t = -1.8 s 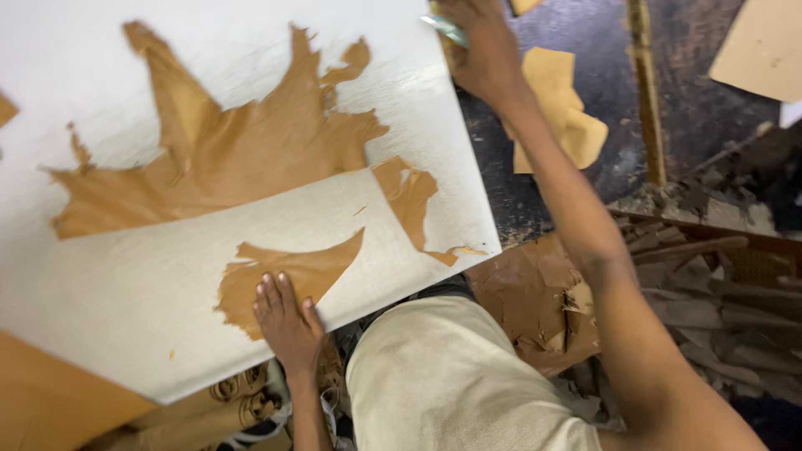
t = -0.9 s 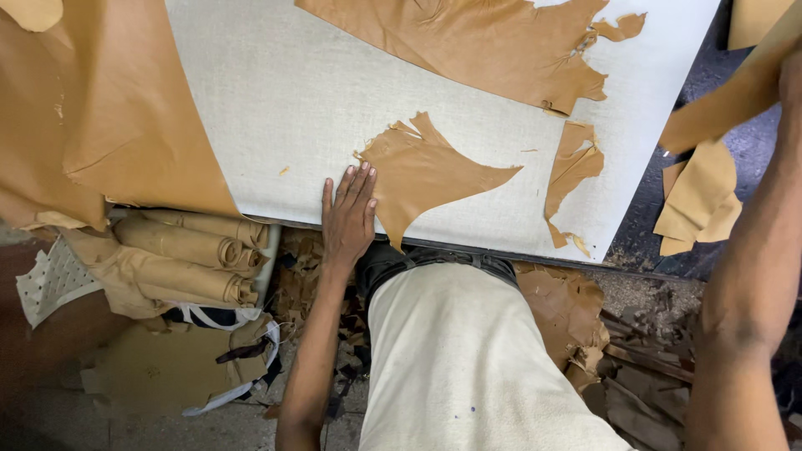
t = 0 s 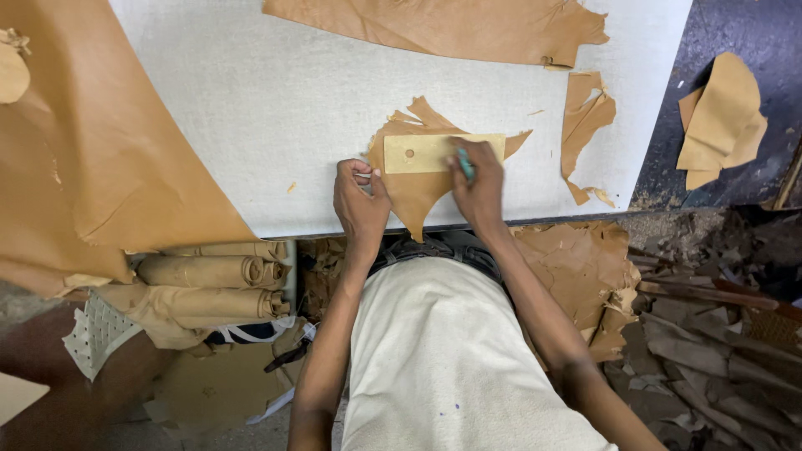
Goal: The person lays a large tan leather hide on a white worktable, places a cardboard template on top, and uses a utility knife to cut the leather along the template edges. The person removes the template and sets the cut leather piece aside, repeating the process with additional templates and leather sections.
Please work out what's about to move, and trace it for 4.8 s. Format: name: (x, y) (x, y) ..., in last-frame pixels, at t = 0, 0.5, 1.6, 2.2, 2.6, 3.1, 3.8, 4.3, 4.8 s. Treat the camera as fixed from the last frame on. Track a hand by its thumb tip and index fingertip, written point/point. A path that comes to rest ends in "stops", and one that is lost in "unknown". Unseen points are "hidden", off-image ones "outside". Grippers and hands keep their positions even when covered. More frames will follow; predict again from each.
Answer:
teal utility knife: (465, 163) (426, 180) (413, 126) (492, 120) (503, 160) (518, 197) hidden hidden (503, 185)
rectangular cardboard template with hole: (441, 153) (451, 168) (455, 141) (442, 152) (427, 168) (431, 170) (464, 179) (457, 179) (461, 170)
small pointed tan leather piece: (424, 169) (420, 165) (437, 148) stops
left hand: (377, 170)/(367, 168) (374, 169)/(372, 162) (423, 190)/(419, 151) (440, 190)/(428, 139) (446, 197)/(468, 147) (424, 181)/(476, 153) (417, 169)/(487, 163) (419, 166)/(483, 161) (440, 170)/(474, 159)
right hand: (451, 160)/(449, 140) (414, 176)/(408, 152) (433, 140)/(409, 110) (503, 150)/(484, 115) (504, 164)/(505, 146) (518, 201)/(521, 187) (396, 192)/(396, 179) (418, 221)/(412, 196) (453, 208)/(435, 187)

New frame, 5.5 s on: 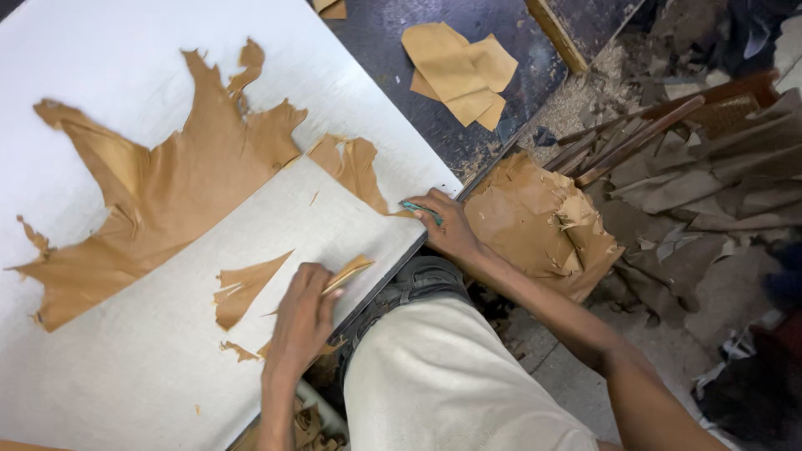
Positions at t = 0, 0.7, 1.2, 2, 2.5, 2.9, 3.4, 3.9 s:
teal utility knife: (420, 210) (442, 154) outside (313, 118) (325, 126) (358, 184) (274, 240) (279, 233)
rectangular cardboard template with hole: (328, 288) (465, 68) stops
small pointed tan leather piece: (257, 294) (282, 272) (315, 291) (337, 267) hidden hidden hidden hidden
large jagged tan leather piece: (175, 188) (175, 188) (175, 188) (217, 158) (248, 153) (297, 232) (287, 229) (284, 230)
curved tan leather strip: hidden hidden outside (368, 27) stops
rectangular tan leather cutout: (350, 272) (454, 35) stops
left hand: (338, 290)/(334, 275) (325, 218)/(330, 210) (333, 328)/(329, 321) (332, 291)/(341, 269) (118, 259)/(101, 276) (198, 340)/(195, 350) (188, 333)/(196, 336) (179, 322)/(180, 333)
right hand: (419, 213)/(408, 201) (434, 150)/(423, 147) outside (293, 134)/(316, 126) (312, 137)/(337, 142) (347, 196)/(354, 192) (249, 219)/(253, 213) (262, 214)/(263, 210)

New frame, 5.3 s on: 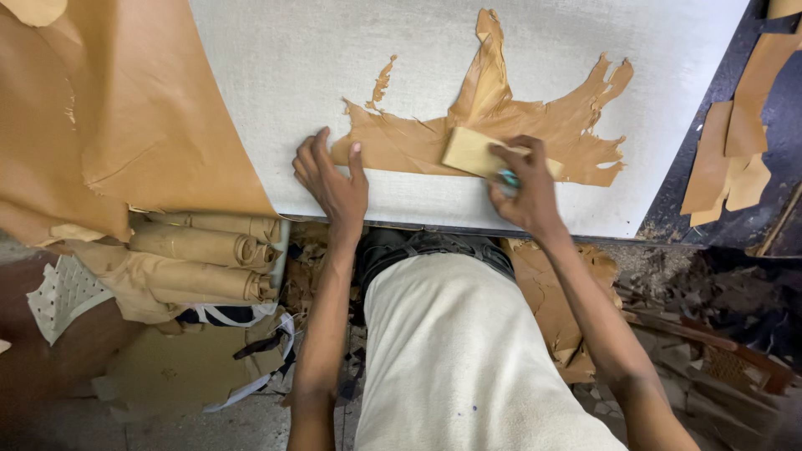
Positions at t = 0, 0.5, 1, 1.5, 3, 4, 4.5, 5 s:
teal utility knife: (508, 179) (466, 171) (437, 149) (501, 161) (506, 141) (513, 193) (429, 135) (422, 179)
rectangular cardboard template with hole: (499, 158) (464, 154) (436, 135) (436, 134) (414, 139) (457, 138) (450, 160) (442, 182)
large jagged tan leather piece: (489, 132) (506, 120) (575, 112) stops
left hand: (355, 143)/(327, 130) (376, 119)/(367, 133) (402, 152)/(398, 133) (405, 156)/(398, 134) (434, 184)/(429, 142) (457, 171)/(491, 133) unknown
right hand: (490, 182)/(493, 149) (447, 174)/(448, 144) (420, 157)/(418, 126) (485, 154)/(493, 135) (461, 146)/(438, 113) (512, 187)/(519, 171) (425, 143)/(433, 122) (425, 192)/(427, 176)

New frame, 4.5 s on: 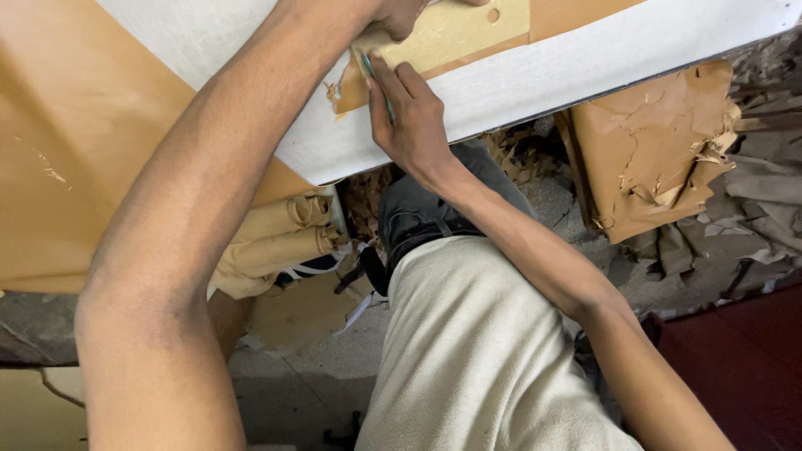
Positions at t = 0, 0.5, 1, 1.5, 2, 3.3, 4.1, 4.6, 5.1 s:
teal utility knife: (375, 78) (394, 130) (490, 20) (529, 22) outside outside outside outside outside
rectangular cardboard template with hole: (421, 88) (422, 119) (423, 148) (435, 155) (502, 136) (457, 26) (440, 20) (457, 29) (452, 22)
large jagged tan leather piece: (564, 13) (564, 13) (564, 13) (564, 13) (564, 13) outside outside outside outside
rectangular tan leather cutout: hidden hidden (400, 72) (482, 51) outside outside stops
right hand: (375, 91)/(372, 58) (403, 146)/(399, 124) (466, 48)/(489, 16) (517, 40)/(527, 26) outside outside outside outside outside

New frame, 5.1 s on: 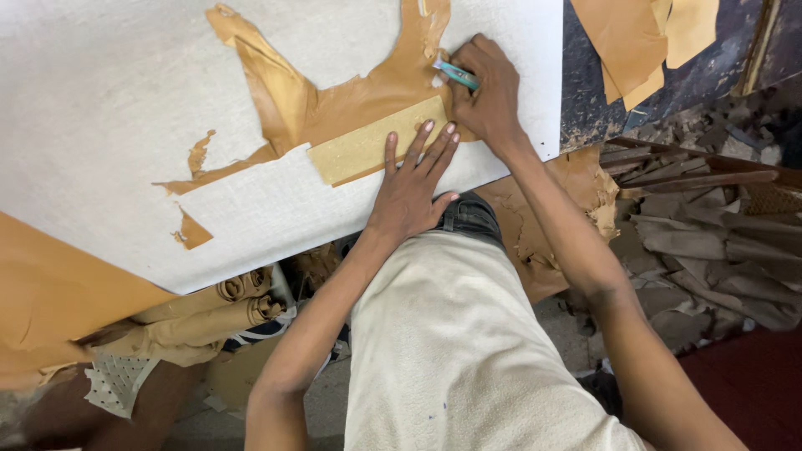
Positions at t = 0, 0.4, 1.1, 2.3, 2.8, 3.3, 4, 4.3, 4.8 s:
teal utility knife: (457, 75) (467, 153) (466, 155) (476, 136) (403, 99) (522, 83) (469, 185) (496, 172) (344, 158)
rectangular cardboard template with hole: (380, 140) (382, 158) (377, 144) (385, 127) (392, 115) (385, 126) (389, 156) (395, 145) (408, 135)
left hand: (458, 200)/(454, 143) (328, 199)/(320, 174) (334, 198)/(323, 171) (343, 194)/(328, 164) (422, 188)/(391, 138) (418, 188)/(392, 135) (429, 191)/(444, 133) (399, 187)/(433, 127) (360, 145)/(416, 128)
right hand: (453, 77)/(455, 75) (457, 149)/(455, 144) (456, 161)/(454, 133) (456, 133)/(456, 105) (354, 127)/(319, 104) (500, 104)/(476, 78) (473, 187)/(474, 168) (498, 190)/(498, 178) (348, 171)/(349, 152)

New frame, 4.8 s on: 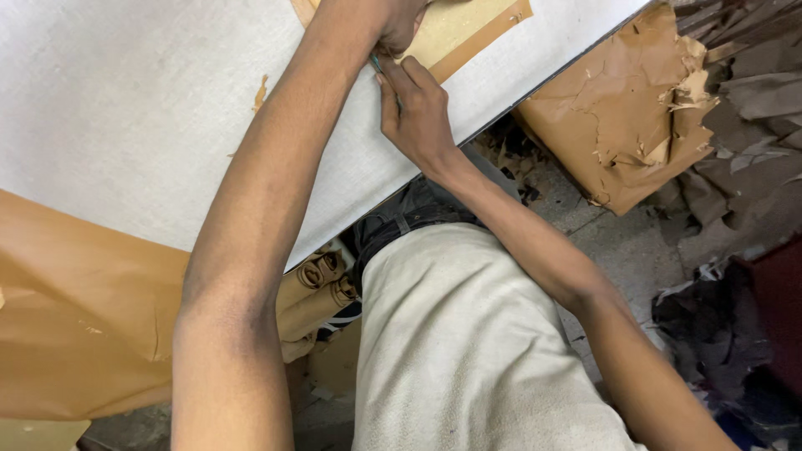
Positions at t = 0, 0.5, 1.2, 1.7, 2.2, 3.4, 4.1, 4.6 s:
teal utility knife: (377, 66) (416, 124) outside (445, 28) (482, 59) outside outside outside
rectangular cardboard template with hole: (439, 25) (432, 28) (403, 44) (404, 48) (450, 23) (491, 98) outside outside
large jagged tan leather piece: (305, 10) (305, 10) (305, 10) (305, 10) (305, 10) (305, 10) (305, 10) (392, 157)
rectangular tan leather cutout: hidden hidden hidden hidden hidden (452, 18) outside outside
left hand: (388, 54)/(445, 13) (401, 34)/(426, 11) (356, 119)/(351, 97) (341, 122)/(353, 101) (394, 100)/(430, 15) (471, 135)/(471, 88) outside (408, 200)/(404, 203)
right hand: (385, 81)/(381, 56) (430, 141)/(425, 123) (479, 18)/outside (463, 41)/(441, 7) (433, 108)/(410, 103) outside outside outside

